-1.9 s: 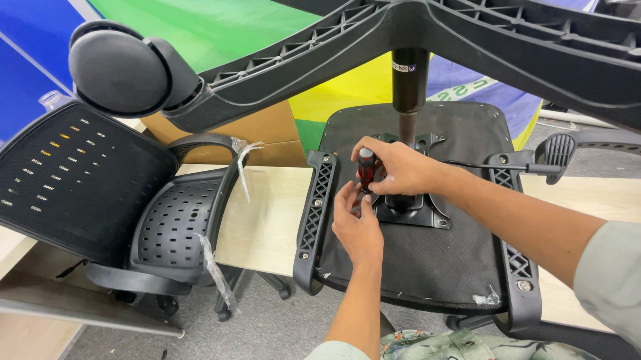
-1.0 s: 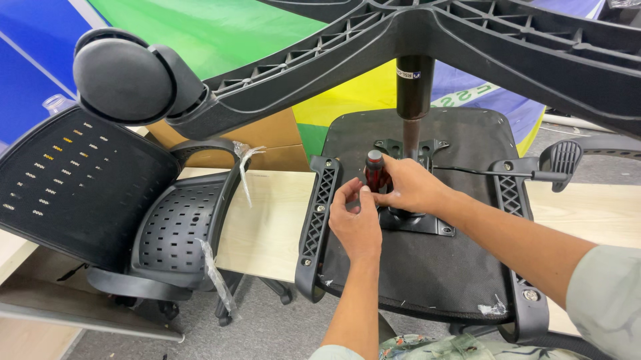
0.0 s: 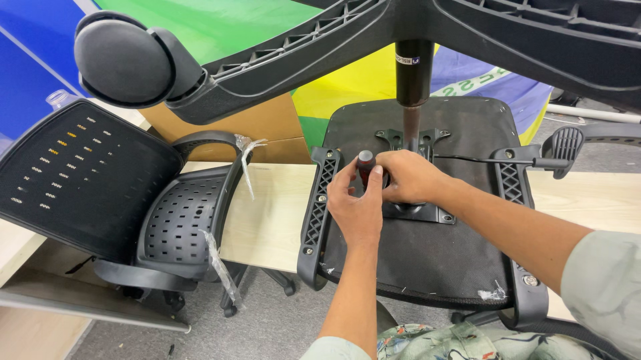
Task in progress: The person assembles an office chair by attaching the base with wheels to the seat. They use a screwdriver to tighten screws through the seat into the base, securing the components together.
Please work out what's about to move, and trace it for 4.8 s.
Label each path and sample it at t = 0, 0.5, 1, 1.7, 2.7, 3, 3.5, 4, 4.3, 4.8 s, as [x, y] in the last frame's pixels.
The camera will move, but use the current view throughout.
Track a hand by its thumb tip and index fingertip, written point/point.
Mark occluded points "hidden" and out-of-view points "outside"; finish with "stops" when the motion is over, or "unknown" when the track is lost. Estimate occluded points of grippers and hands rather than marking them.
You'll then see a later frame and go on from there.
left hand: [380, 171]/[360, 159] [379, 170]/[358, 157] [373, 168]/[355, 156] [378, 172]/[358, 158] [377, 172]/[355, 158] [377, 172]/[355, 154] [378, 168]/[354, 150] [383, 164]/[361, 150] [375, 162]/[351, 149] [365, 160]/[351, 150]
right hand: [377, 191]/[381, 176] [378, 198]/[366, 171] [373, 192]/[365, 166] [376, 194]/[364, 168] [376, 194]/[361, 166] [377, 195]/[363, 166] [375, 192]/[363, 164] [372, 191]/[368, 172] [373, 190]/[367, 166] [369, 185]/[359, 170]

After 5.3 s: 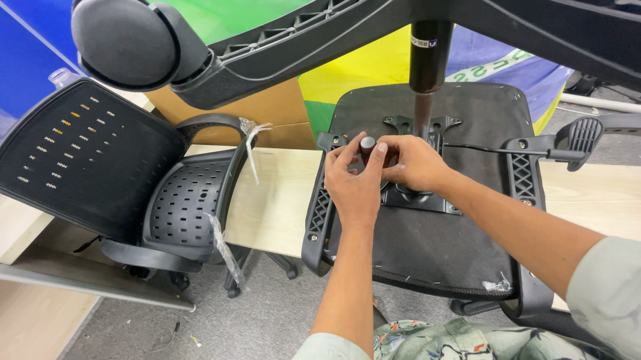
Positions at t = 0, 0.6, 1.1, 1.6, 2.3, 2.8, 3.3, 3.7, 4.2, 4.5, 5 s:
screwdriver with red and black handle: [368, 154] [380, 159] [380, 152] [384, 152] [387, 156] [375, 162] stops
left hand: [383, 146]/[364, 134] [411, 144]/[395, 145] [398, 143]/[378, 135] [391, 145]/[384, 130] [381, 155]/[388, 140] [366, 162]/[372, 142] [364, 164]/[371, 141] [368, 163]/[375, 140] [364, 167]/[374, 140] stops
right hand: [375, 175]/[376, 160] [382, 172]/[373, 148] [379, 171]/[381, 162] [382, 171]/[382, 162] [381, 174]/[382, 158] [377, 185]/[382, 168] [381, 186]/[380, 161] [377, 186]/[384, 169] [376, 189]/[385, 164] [383, 185]/[381, 163] [376, 185]/[384, 166]

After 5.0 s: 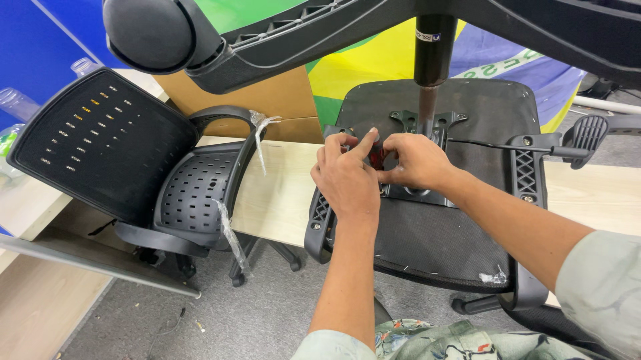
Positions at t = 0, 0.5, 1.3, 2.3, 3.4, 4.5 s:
left hand: [363, 161]/[375, 133] [362, 162]/[375, 133] [370, 154]/[381, 132] [372, 141]/[380, 130] [388, 140]/[378, 137] [372, 147]/[390, 137]
right hand: [378, 179]/[387, 161] [381, 178]/[386, 161] [386, 178]/[390, 160] [383, 176]/[372, 143] [381, 169]/[392, 161] [377, 174]/[381, 152]

